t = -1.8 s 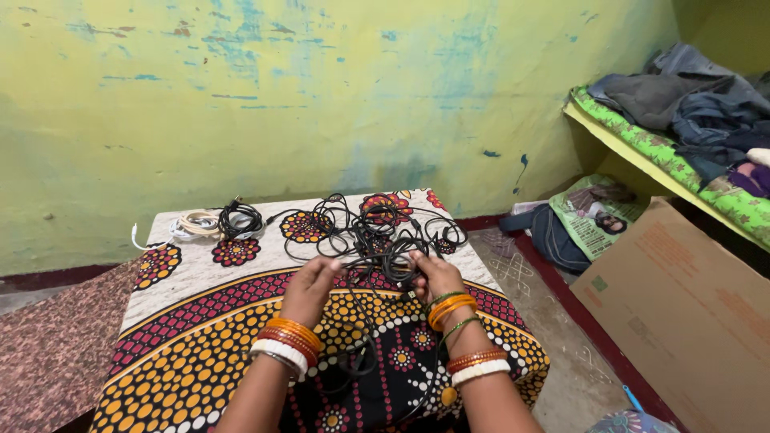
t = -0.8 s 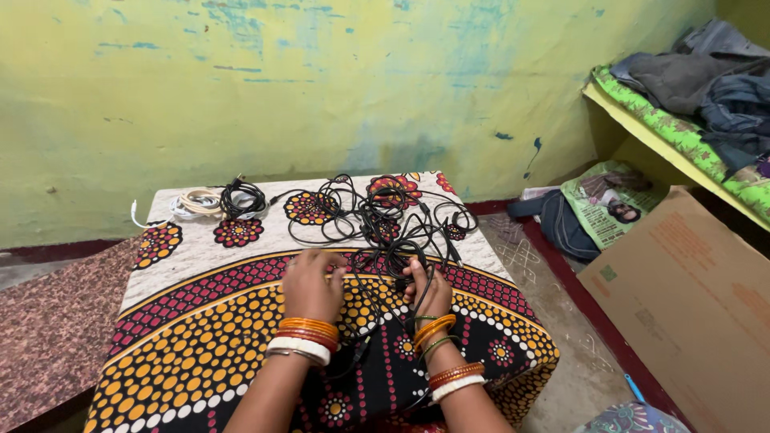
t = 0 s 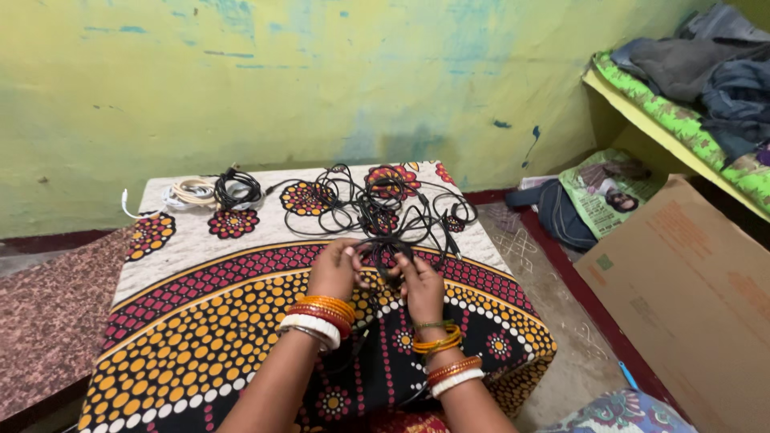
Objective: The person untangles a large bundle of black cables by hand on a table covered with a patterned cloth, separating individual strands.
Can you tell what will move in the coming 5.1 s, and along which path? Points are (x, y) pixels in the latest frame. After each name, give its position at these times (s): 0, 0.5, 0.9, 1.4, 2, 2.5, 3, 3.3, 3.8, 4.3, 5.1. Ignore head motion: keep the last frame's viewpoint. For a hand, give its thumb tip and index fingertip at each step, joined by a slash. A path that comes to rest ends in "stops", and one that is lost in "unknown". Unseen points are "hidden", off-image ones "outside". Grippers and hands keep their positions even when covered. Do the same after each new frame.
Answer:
coiled black cable with wide plug: (384, 257) (403, 216) (392, 210) (284, 175) (314, 219) (332, 256) (348, 266) (347, 266) (348, 265) (363, 261) (351, 260)
left hand: (352, 249)/(364, 249) (372, 226)/(384, 216) (368, 212)/(385, 223) (257, 198)/(278, 200) (286, 230)/(302, 239) (307, 252)/(321, 263) (321, 258)/(331, 270) (324, 258)/(333, 272) (325, 258)/(336, 268) (344, 263)/(354, 268) (326, 254)/(339, 265)
right hand: (402, 258)/(394, 269) (435, 217)/(417, 213) (414, 212)/(401, 209) (379, 253)/(359, 269) (430, 204)/(412, 204) (395, 227)/(371, 242) (370, 245)/(367, 264) (358, 254)/(364, 269) (360, 257)/(359, 260) (361, 264)/(374, 260) (377, 246)/(365, 233)

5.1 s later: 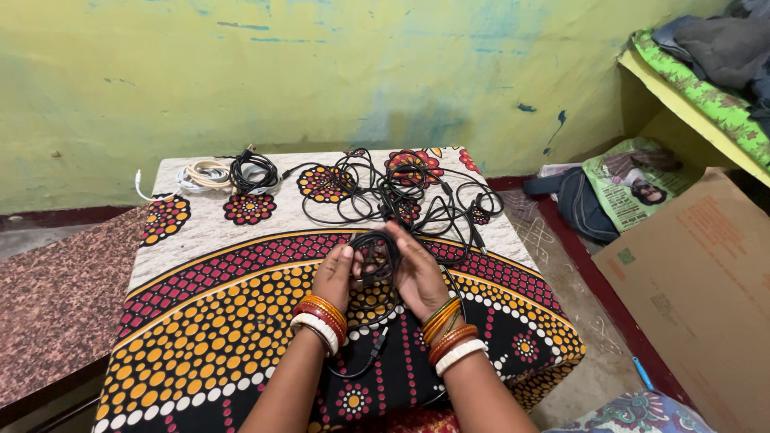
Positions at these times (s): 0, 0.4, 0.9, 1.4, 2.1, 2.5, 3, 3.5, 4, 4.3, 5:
coiled black cable with wide plug: (373, 255) (365, 260) (343, 253) (351, 254) (340, 257) (349, 263) (363, 273) (372, 272) stops
left hand: (346, 248)/(359, 260) (338, 248)/(351, 258) (316, 247)/(330, 254) (323, 245)/(338, 253) (314, 245)/(322, 251) (327, 245)/(329, 247) (346, 249)/(347, 251) (356, 253)/(360, 250) (360, 260)/(365, 254) (353, 251)/(361, 252) (353, 252)/(359, 250)
right hand: (403, 242)/(389, 227) (439, 235)/(442, 229) (424, 236)/(425, 236) (397, 244)/(391, 239) (440, 239)/(426, 241) (415, 244)/(406, 269) (382, 253)/(385, 258) (371, 266)/(380, 251) (371, 267)/(369, 251) (392, 248)/(386, 224) (410, 192)/(406, 183)

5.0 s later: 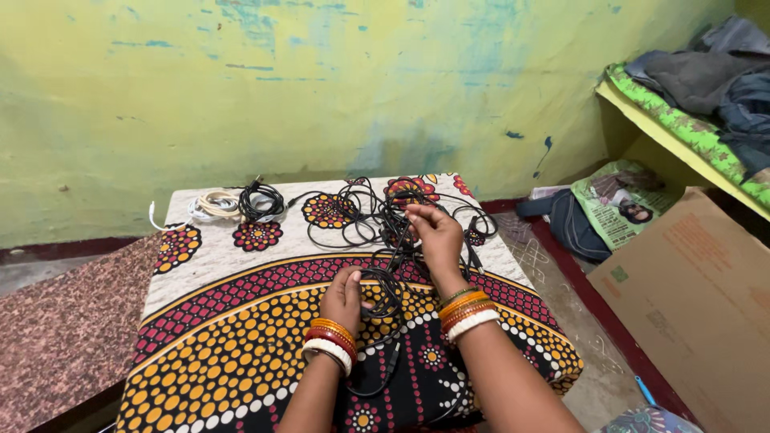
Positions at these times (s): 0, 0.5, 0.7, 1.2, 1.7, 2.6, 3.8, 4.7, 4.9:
coiled black cable with wide plug: (377, 292) (376, 287) (358, 278) (362, 276) (366, 283) (375, 289) (332, 267) (363, 275) (360, 271)
left hand: (359, 273)/(365, 271) (356, 271)/(363, 270) (334, 270)/(341, 266) (341, 269)/(350, 262) (339, 265)/(360, 269) (341, 275)/(354, 283) (336, 281)/(324, 271) (361, 284)/(359, 265) (360, 282)/(355, 266)
right hand: (412, 215)/(408, 207) (393, 211)/(390, 206) (388, 233)/(380, 228) (375, 270)/(372, 251) (379, 275)/(371, 258) (383, 276)/(374, 261) (424, 255)/(401, 268) (395, 266)/(394, 267) (407, 260)/(409, 263)

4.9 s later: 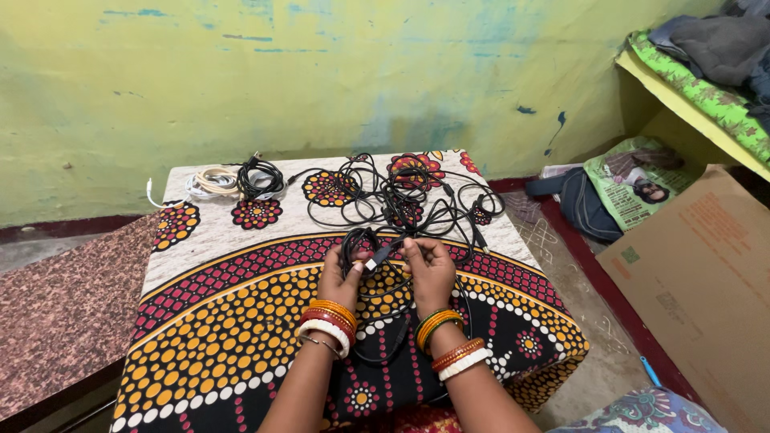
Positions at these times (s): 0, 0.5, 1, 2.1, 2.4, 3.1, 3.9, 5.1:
coiled black cable with wide plug: (360, 253) (379, 259) (378, 262) (338, 253) (334, 256) (341, 266) (327, 252) (406, 233)
left hand: (360, 263)/(355, 247) (372, 267)/(372, 250) (365, 262)/(367, 244) (324, 253)/(329, 250) (313, 250)/(317, 251) (327, 252)/(322, 260) (309, 244)/(307, 243) (417, 229)/(410, 220)
right hand: (408, 241)/(409, 244) (403, 242)/(410, 247) (386, 252)/(407, 246) (427, 241)/(429, 235) (427, 242)/(428, 237) (416, 247)/(409, 241) (409, 260)/(406, 255) (409, 226)/(417, 205)

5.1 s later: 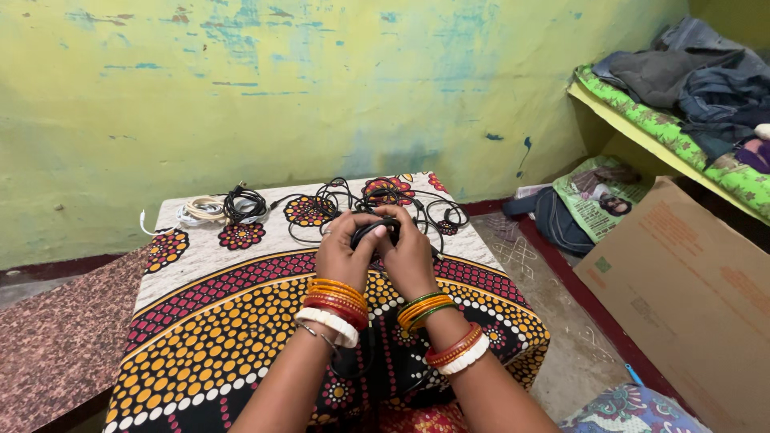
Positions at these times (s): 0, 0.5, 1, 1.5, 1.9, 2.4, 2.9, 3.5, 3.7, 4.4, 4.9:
coiled black cable with wide plug: (374, 235) (365, 245) (366, 273) (356, 279) (340, 263) (308, 251) (252, 210) (209, 207) (211, 217) stops
left hand: (381, 228)/(375, 221) (350, 227)/(355, 227) (358, 254)/(360, 252) (348, 262)/(345, 251) (318, 240)/(323, 245) (241, 254)/(211, 243) (236, 253)/(208, 242) (235, 253)/(209, 242) (234, 253)/(210, 242) (226, 245)/(200, 231) (236, 245)/(213, 229)
right hand: (377, 230)/(384, 213) (385, 225)/(375, 211) (396, 221)/(389, 209) (344, 255)/(327, 239) (335, 256)/(329, 222) (311, 236)/(306, 216) (259, 197)/(257, 179) (205, 201)/(206, 174) (200, 221)/(204, 195) (269, 224)/(277, 190) (327, 263)/(336, 236)

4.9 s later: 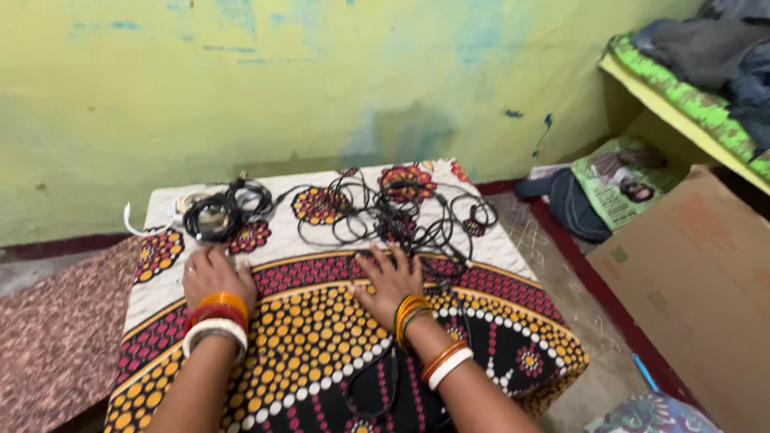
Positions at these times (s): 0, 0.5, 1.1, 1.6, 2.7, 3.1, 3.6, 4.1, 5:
tangled bundle of black cables: (398, 214) (398, 214) (398, 214) (406, 226) (399, 217) (401, 219) (408, 222) (414, 224) (419, 224)
left hand: (249, 265)/(223, 248) (379, 312)/(366, 281) (370, 292)/(358, 263) (356, 285)/(347, 259) (336, 297)/(334, 262) (327, 294)/(330, 260) (335, 293)/(331, 256) (353, 289)/(354, 255) (344, 283)/(335, 255)
right hand: (352, 289)/(361, 255) (389, 294)/(391, 276) (400, 281)/(426, 259) (388, 272)/(414, 245) (384, 273)/(379, 269) (375, 277)/(378, 268) (374, 289)/(384, 287) (377, 292)/(381, 287) (486, 196)/(460, 205)

